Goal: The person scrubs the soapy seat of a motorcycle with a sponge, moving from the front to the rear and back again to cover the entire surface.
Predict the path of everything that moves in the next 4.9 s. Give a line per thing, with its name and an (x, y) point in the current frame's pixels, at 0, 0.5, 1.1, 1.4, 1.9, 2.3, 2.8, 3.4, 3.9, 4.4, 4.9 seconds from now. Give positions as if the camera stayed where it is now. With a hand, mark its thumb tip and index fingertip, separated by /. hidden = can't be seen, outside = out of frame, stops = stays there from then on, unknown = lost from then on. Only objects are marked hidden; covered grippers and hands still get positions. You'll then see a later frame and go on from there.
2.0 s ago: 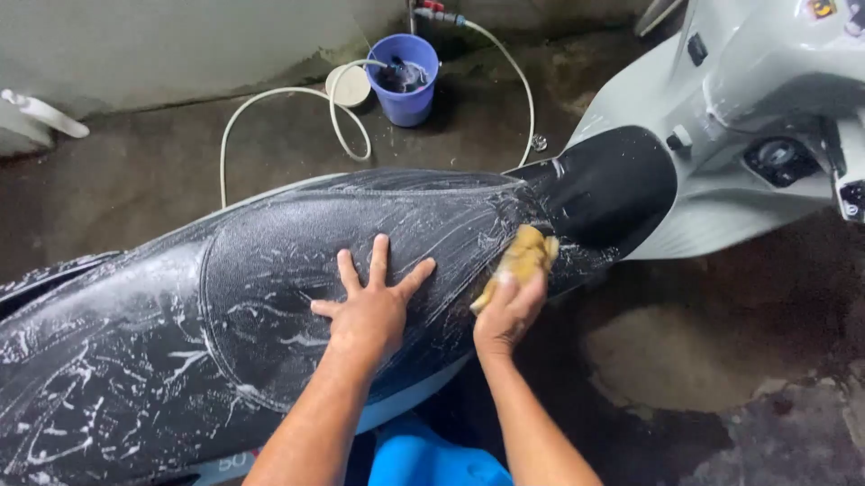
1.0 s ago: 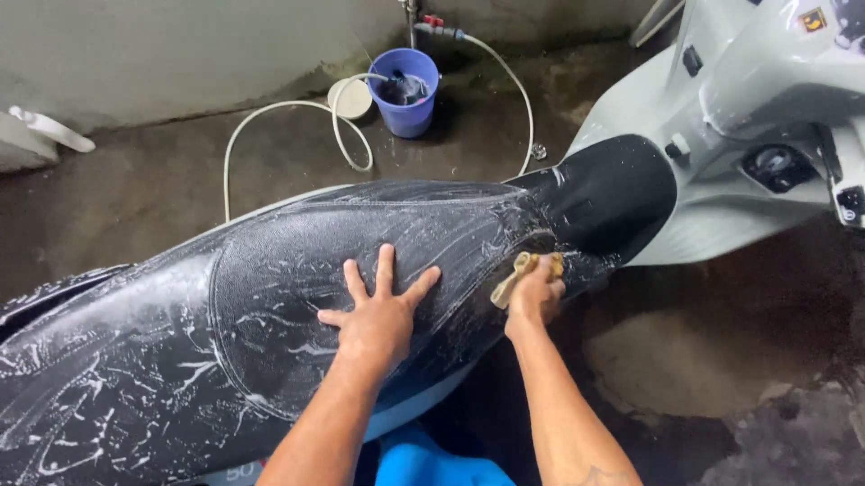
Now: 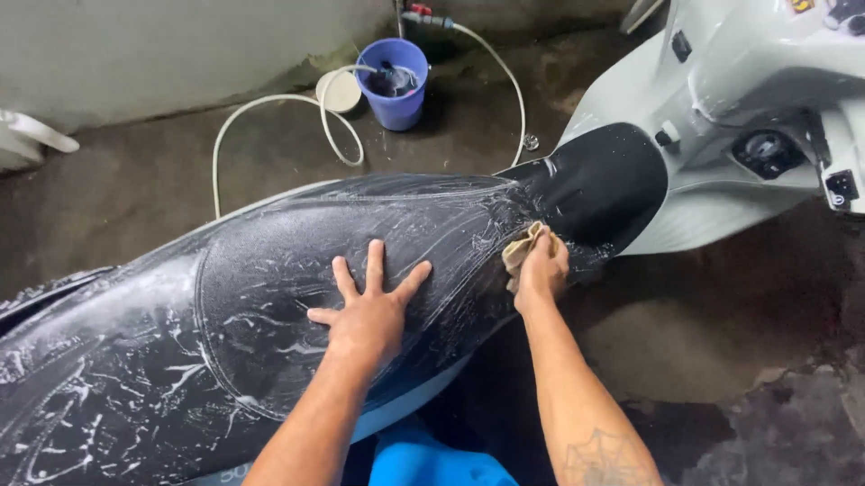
yellow sponge with beige cloth: (523, 252) (506, 214) (430, 188) (408, 210) (533, 226) (495, 289) (465, 342) (503, 271) (521, 217) (492, 198) (375, 211)
left hand: (378, 338)/(421, 267) (386, 326)/(428, 266) (385, 313)/(425, 264) (384, 313)/(424, 266) (383, 321)/(425, 269) (377, 330)/(426, 261) (374, 340)/(425, 265) (375, 342)/(426, 265) (374, 342)/(421, 266) (380, 317)/(427, 263) (385, 317)/(424, 267)
right hand: (539, 219)/(544, 228) (507, 181)/(514, 162) (418, 179)/(422, 169) (376, 195)/(368, 177) (544, 203)/(552, 202) (524, 284)/(527, 292) (485, 334)/(504, 322) (518, 264)/(538, 245) (529, 194)/(529, 187) (480, 171)/(478, 158) (356, 190)/(350, 179)

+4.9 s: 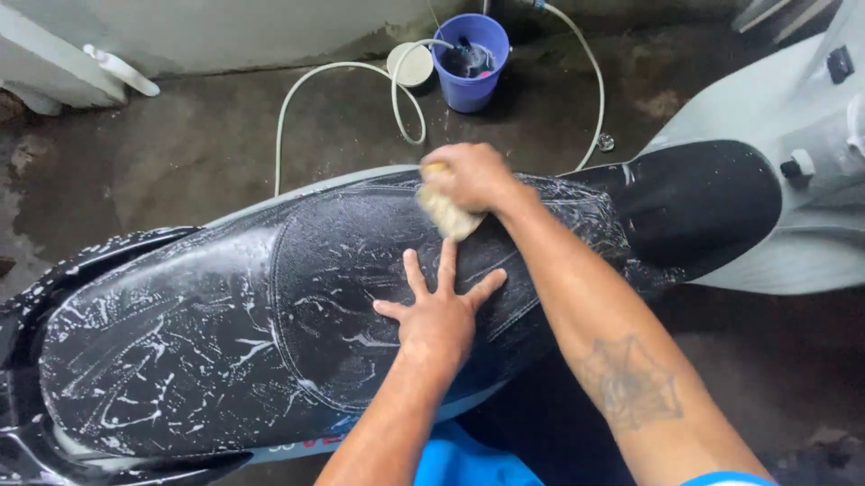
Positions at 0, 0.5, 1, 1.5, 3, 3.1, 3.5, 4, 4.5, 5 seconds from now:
yellow sponge with beige cloth: (446, 203) (528, 197) (600, 236) (607, 237) (587, 276) (575, 284) (572, 315) (500, 362) (474, 394) (535, 325)
left hand: (452, 322)/(499, 275) (451, 319)/(500, 275) (451, 324)/(502, 269) (442, 339)/(499, 271) (441, 342)/(501, 273) (441, 341)/(500, 271) (443, 339)/(502, 272) (440, 325)/(509, 269) (431, 339)/(507, 274) (447, 335)/(501, 270)
right hand: (431, 179)/(425, 166) (517, 193)/(523, 165) (611, 215)/(621, 200) (616, 218)/(620, 200) (614, 257)/(622, 250) (593, 271)/(612, 259) (593, 313)/(587, 300) (527, 350)/(522, 344) (498, 365)/(489, 360) (559, 310)/(575, 304)

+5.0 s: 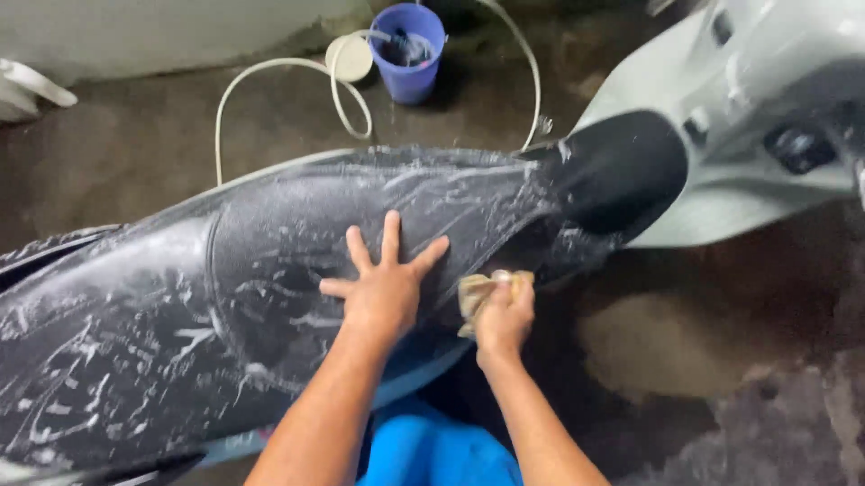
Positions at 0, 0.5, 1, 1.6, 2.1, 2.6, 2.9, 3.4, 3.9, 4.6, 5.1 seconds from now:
yellow sponge with beige cloth: (485, 297) (499, 259) (531, 196) (507, 196) (484, 165) (410, 191) (367, 201) (411, 174) (502, 164) (554, 184) (525, 193)
left hand: (395, 310)/(442, 242) (392, 307)/(443, 244) (394, 309)/(442, 243) (397, 302)/(444, 244) (398, 294)/(442, 243) (403, 297)/(445, 242) (409, 293)/(443, 251) (408, 290)/(445, 244) (402, 297)/(445, 243) stops
right hand: (505, 279)/(520, 273) (514, 251)/(540, 235) (546, 179)/(554, 182) (512, 175)/(519, 152) (480, 147)/(496, 149) (409, 166)/(421, 159) (364, 182)/(376, 173) (412, 157)/(414, 147) (497, 154)/(493, 141) (552, 167)/(554, 170) (537, 188)/(546, 168)

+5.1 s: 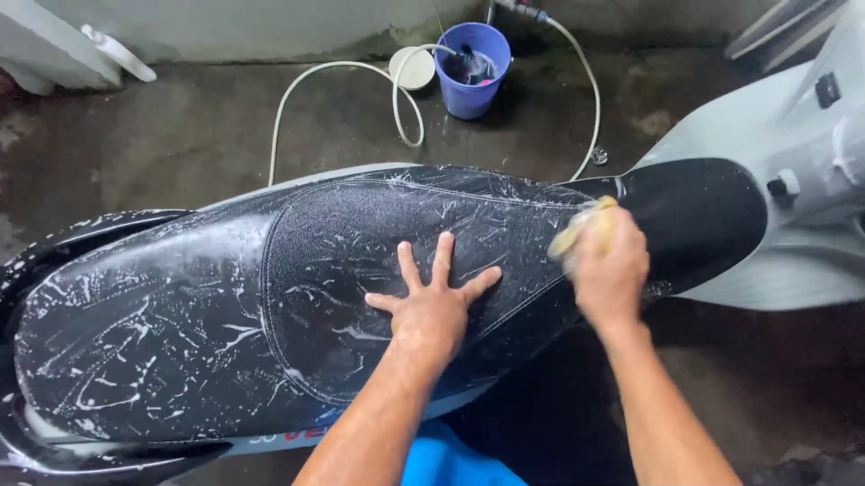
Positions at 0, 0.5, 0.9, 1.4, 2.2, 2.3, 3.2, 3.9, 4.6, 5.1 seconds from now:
yellow sponge with beige cloth: (581, 231) (534, 252) (478, 277) (408, 218) (344, 179) (327, 190) (244, 229) (174, 269) (246, 217) (405, 191)
left hand: (441, 320)/(496, 272) (437, 318)/(490, 270) (371, 353)/(354, 269) (363, 384)/(335, 275) (362, 384)/(334, 274) (361, 385)/(337, 274) (367, 383)/(344, 288) (346, 328)/(348, 277) (371, 384)/(345, 283) (355, 386)/(332, 268)
right hand: (595, 228)/(607, 208) (515, 258)/(527, 231) (458, 280)/(471, 243) (394, 213)/(406, 174) (339, 165)/(362, 160) (317, 179)/(341, 166) (229, 208)/(252, 192) (136, 248)/(153, 224) (246, 201)/(264, 177) (405, 180)/(418, 160)

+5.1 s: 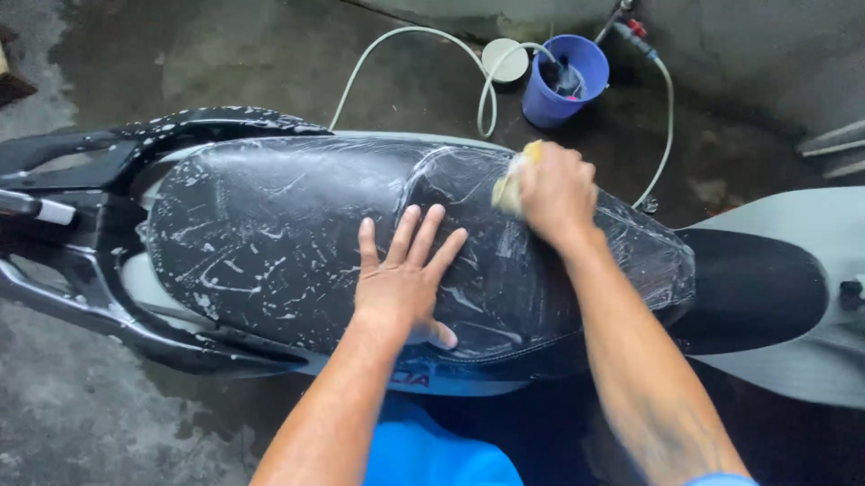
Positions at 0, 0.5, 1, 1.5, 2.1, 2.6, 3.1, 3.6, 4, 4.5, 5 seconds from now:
yellow sponge with beige cloth: (516, 181) (617, 226) (584, 204) (511, 278) (512, 309) (633, 305) (617, 348) (559, 370) (606, 338) (684, 305) (645, 254)
left hand: (453, 347)/(458, 231) (456, 347)/(464, 229) (455, 349)/(458, 232) (470, 279)/(452, 231) (467, 321)/(455, 233) (464, 338)/(455, 230) stops
right hand: (523, 170)/(538, 155) (620, 204)/(617, 197) (580, 182)/(602, 186) (490, 284)/(516, 251) (502, 321)/(525, 288) (622, 308)/(656, 296) (637, 359)/(635, 359) (574, 372)/(564, 363) (635, 326)/(657, 337) (704, 281)/(695, 290) (651, 239)/(670, 217)

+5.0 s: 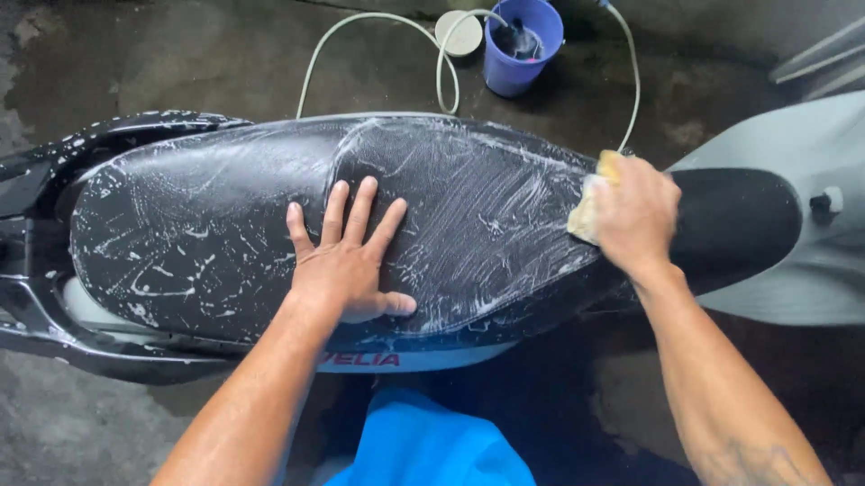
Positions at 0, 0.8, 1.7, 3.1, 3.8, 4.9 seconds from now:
yellow sponge with beige cloth: (596, 201) (454, 145) (609, 173) (535, 319) (568, 289) (414, 241)
left hand: (417, 309)/(398, 204) (414, 308)/(397, 203) (413, 309)/(394, 203) (415, 306)/(396, 199) (416, 309)/(396, 203) (356, 248)/(353, 203)
right hand: (600, 185)/(615, 160) (437, 139)/(448, 107) (609, 155)/(624, 152) (531, 311)/(543, 313) (581, 285)/(616, 285) (396, 251)/(410, 215)

